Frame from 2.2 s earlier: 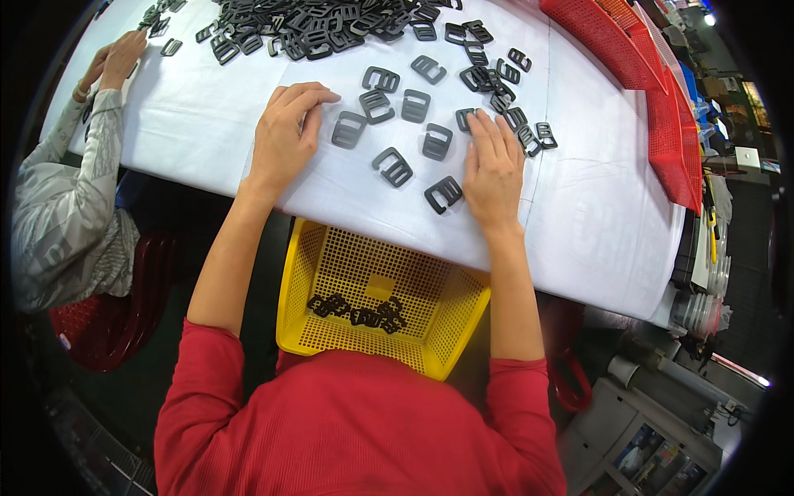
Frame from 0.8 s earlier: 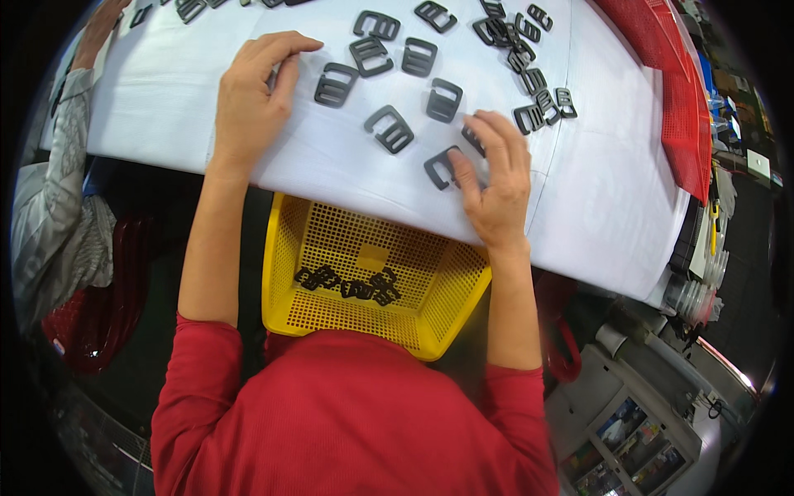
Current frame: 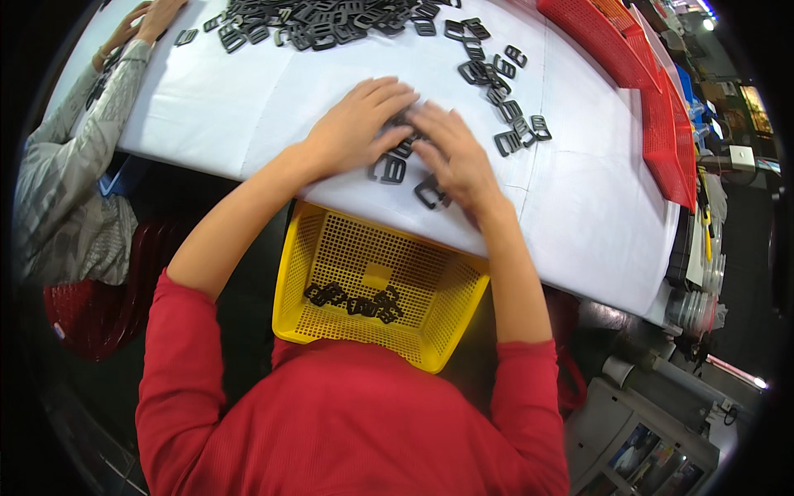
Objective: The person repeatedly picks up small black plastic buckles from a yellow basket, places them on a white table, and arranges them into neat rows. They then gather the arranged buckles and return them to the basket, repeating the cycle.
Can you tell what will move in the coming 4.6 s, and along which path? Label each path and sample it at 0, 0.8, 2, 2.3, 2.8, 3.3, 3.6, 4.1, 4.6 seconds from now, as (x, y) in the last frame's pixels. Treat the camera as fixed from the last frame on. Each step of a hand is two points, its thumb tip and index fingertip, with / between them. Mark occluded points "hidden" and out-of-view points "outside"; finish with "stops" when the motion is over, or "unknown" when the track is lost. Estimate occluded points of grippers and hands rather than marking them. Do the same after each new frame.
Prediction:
bunch of black plastic buckles: (399, 146) (355, 303) stops
black plastic buckle: hidden (461, 73) (447, 141) (458, 142) (447, 158) stops
black plastic buckle: hidden hidden (441, 131) (429, 147) (390, 175) stops
black plastic buckle: (541, 128) (541, 128) (541, 128) (541, 128) (541, 128) (541, 128) (541, 128) (536, 119) (517, 152)
left hand: (400, 129)/(412, 93) (385, 132)/(404, 114) (430, 127)/(432, 115) (421, 136)/(428, 127) (382, 137)/(386, 113) (392, 112)/(400, 93) (488, 115)/(495, 101) (428, 63)/(437, 43) (419, 78)/(429, 60)
right hand: (412, 148)/(411, 116) (462, 76)/(467, 59) (459, 132)/(465, 112) (469, 134)/(473, 116) (413, 110)/(414, 91) (493, 137)/(504, 126) (503, 156)/(514, 139) (526, 122)/(532, 108) (517, 116)/(514, 107)

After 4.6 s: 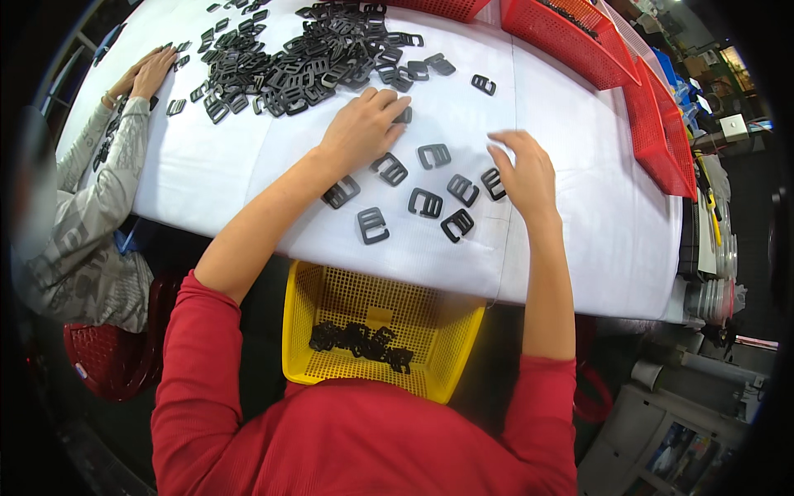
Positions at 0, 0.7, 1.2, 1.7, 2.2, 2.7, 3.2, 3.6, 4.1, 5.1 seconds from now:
black plastic buckle: hidden hidden (447, 122) (460, 114) (433, 115) (432, 114) (432, 114) (432, 114) (432, 114) hidden
black plastic buckle: hidden (420, 122) (449, 133) (484, 119) (467, 131) (471, 135) (471, 135) (471, 135) (471, 135) hidden
black plastic buckle: (483, 84) (483, 84) (483, 84) (483, 84) (483, 84) (502, 109) (464, 188) (461, 225) (460, 244) hidden
left hand: (396, 124)/(403, 105) (343, 130)/(345, 114) (375, 108)/(375, 96) (452, 117)/(454, 116) (430, 103)/(432, 97) (326, 118)/(335, 100) (355, 249)/(343, 162) (369, 255)/(347, 160) (369, 257)/(345, 159) (392, 141)/(399, 109)
right hand: (495, 147)/(492, 138) (424, 140)/(423, 116) (457, 125)/(463, 111) (484, 120)/(485, 107) (476, 125)/(476, 119) (505, 119)/(504, 102) (459, 209)/(476, 174) (481, 202)/(478, 185) (472, 205)/(477, 180) (411, 135)/(414, 107)

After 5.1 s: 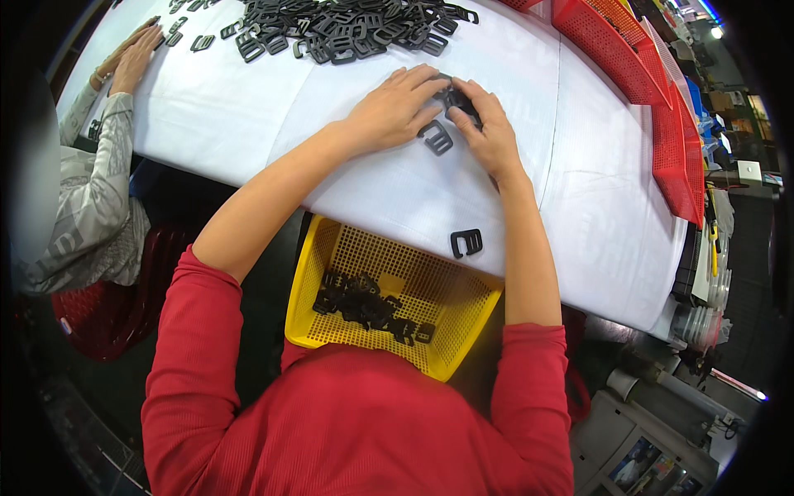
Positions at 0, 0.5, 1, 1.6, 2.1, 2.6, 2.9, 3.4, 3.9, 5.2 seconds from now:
bunch of black plastic buckles: (449, 109) (373, 302) (373, 302) hidden hidden hidden hidden hidden hidden hidden
black plastic buckle: hidden hidden hidden (477, 136) (473, 213) (473, 213) (473, 213) (412, 198) hidden hidden
left hand: (431, 112)/(443, 82) (394, 163)/(406, 156) (449, 94)/(457, 67) (414, 151)/(425, 135) (394, 176)/(408, 153) (390, 186)/(405, 155) (396, 168)/(402, 149) (371, 103)/(387, 103) (502, 115)/(508, 92) (393, 128)/(393, 113)
right hand: (452, 110)/(458, 82) (427, 292)/(418, 260) (491, 224)/(487, 203) (471, 147)/(477, 132) (453, 154)/(459, 138) (499, 152)/(500, 138) (498, 169)/(501, 149) (376, 200)/(368, 160) (422, 257)/(413, 247) (413, 95)/(421, 84)

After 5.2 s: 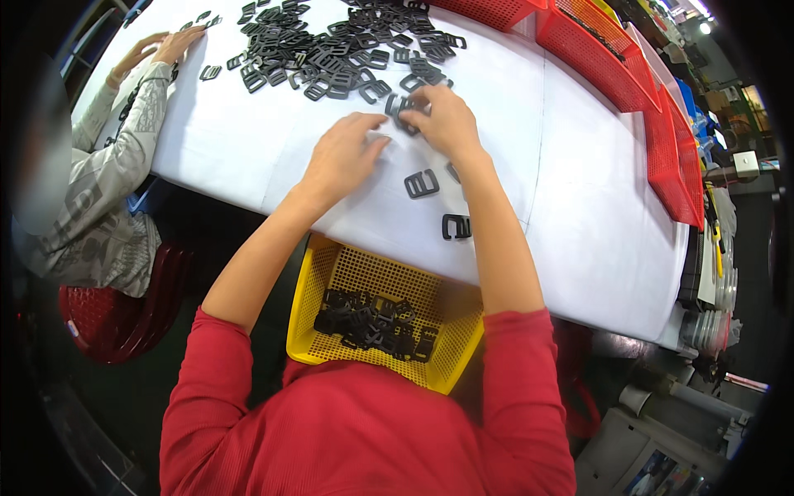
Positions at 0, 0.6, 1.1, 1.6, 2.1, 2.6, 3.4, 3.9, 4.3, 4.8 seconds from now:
black plastic buckle: (402, 112) (406, 146) (472, 134) hidden hidden hidden hidden hidden hidden hidden
black plastic buckle: hidden (369, 135) (379, 144) (390, 152) (390, 152) (390, 152) (426, 142) (392, 148) stops
black plastic buckle: hidden hidden hidden hidden hidden (433, 86) (447, 77) stops
black plastic buckle: hidden hidden hidden hidden hidden hidden (506, 156) (507, 156) (491, 182) (495, 190)
left hand: (386, 146)/(386, 132) (364, 123)/(367, 115) (414, 166)/(421, 148) (357, 132)/(359, 117) (376, 103)/(383, 83) (375, 122)/(379, 103) (430, 125)/(431, 120) (348, 120)/(354, 107) (335, 156)/(346, 139) (343, 146)/(353, 130)
right hand: (405, 114)/(413, 105) (398, 158)/(407, 128) (470, 123)/(475, 111) (400, 102)/(398, 82) (403, 114)/(403, 93) (440, 84)/(442, 82) (508, 138)/(508, 126) (492, 88)/(494, 81) (482, 170)/(480, 165) (501, 120)/(501, 112)

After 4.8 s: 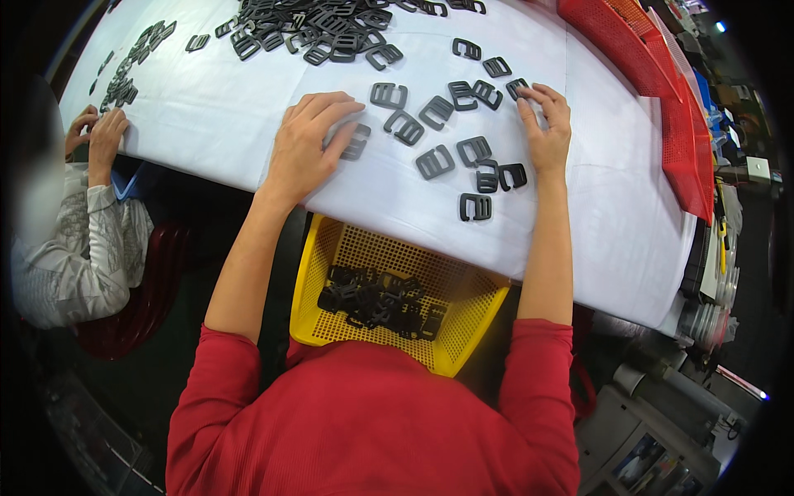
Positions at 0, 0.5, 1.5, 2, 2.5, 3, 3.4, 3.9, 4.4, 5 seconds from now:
bunch of black plastic buckles: (452, 124) (451, 118) (403, 245) (369, 304) hidden hidden hidden hidden hidden hidden
black plastic buckle: hidden hidden hidden hidden hidden (498, 148) (502, 165) (488, 195) (484, 216) (482, 221)
black plastic buckle: hidden hidden hidden hidden hidden hidden (496, 170) (477, 207) (451, 228) (451, 228)
left hand: (346, 126)/(358, 108) (399, 112)/(387, 62) (409, 243)/(428, 217) (365, 32)/(357, 11) (455, 171)/(471, 161) (430, 129)/(440, 113) (481, 162)/(483, 146) (477, 203)/(478, 189) (430, 214)/(444, 185) (378, 139)/(383, 133)
right hand: (521, 100)/(521, 90) (481, 66)/(486, 46) (437, 259)/(432, 236) (439, 233)/(427, 224) (534, 147)/(530, 138) (486, 155)/(504, 129) (498, 178)/(503, 158) (500, 199)/(497, 176) (491, 215)/(489, 185) (420, 178)/(426, 160)

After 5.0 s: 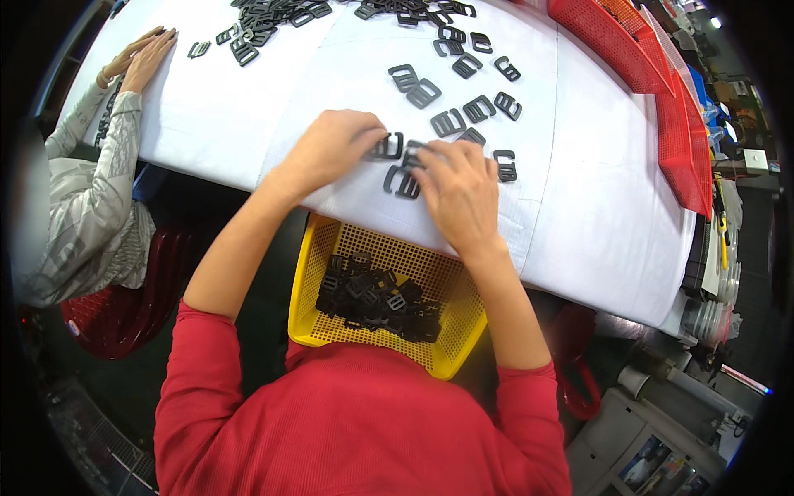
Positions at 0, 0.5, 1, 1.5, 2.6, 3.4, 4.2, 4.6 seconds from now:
black plastic buckle: (505, 165) (505, 165) (505, 165) (505, 165) (505, 165) (496, 186) hidden hidden
black plastic buckle: (507, 105) (507, 105) (506, 105) (497, 91) (507, 126) (507, 126) (507, 126) hidden
left hand: (375, 137)/(380, 132) (436, 90)/(449, 76) (467, 81)/(464, 79) (439, 69)/(437, 60) (339, 124)/(351, 90) (351, 200)/(361, 145) (396, 134)/(410, 96) (446, 97)/(453, 78)
right hand: (417, 174)/(422, 156) (466, 136)/(475, 116) (507, 110)/(506, 104) (505, 86)/(506, 86) (513, 144)/(519, 126) (513, 179)/(517, 166) (499, 147)/(515, 122) (469, 95)/(463, 78)

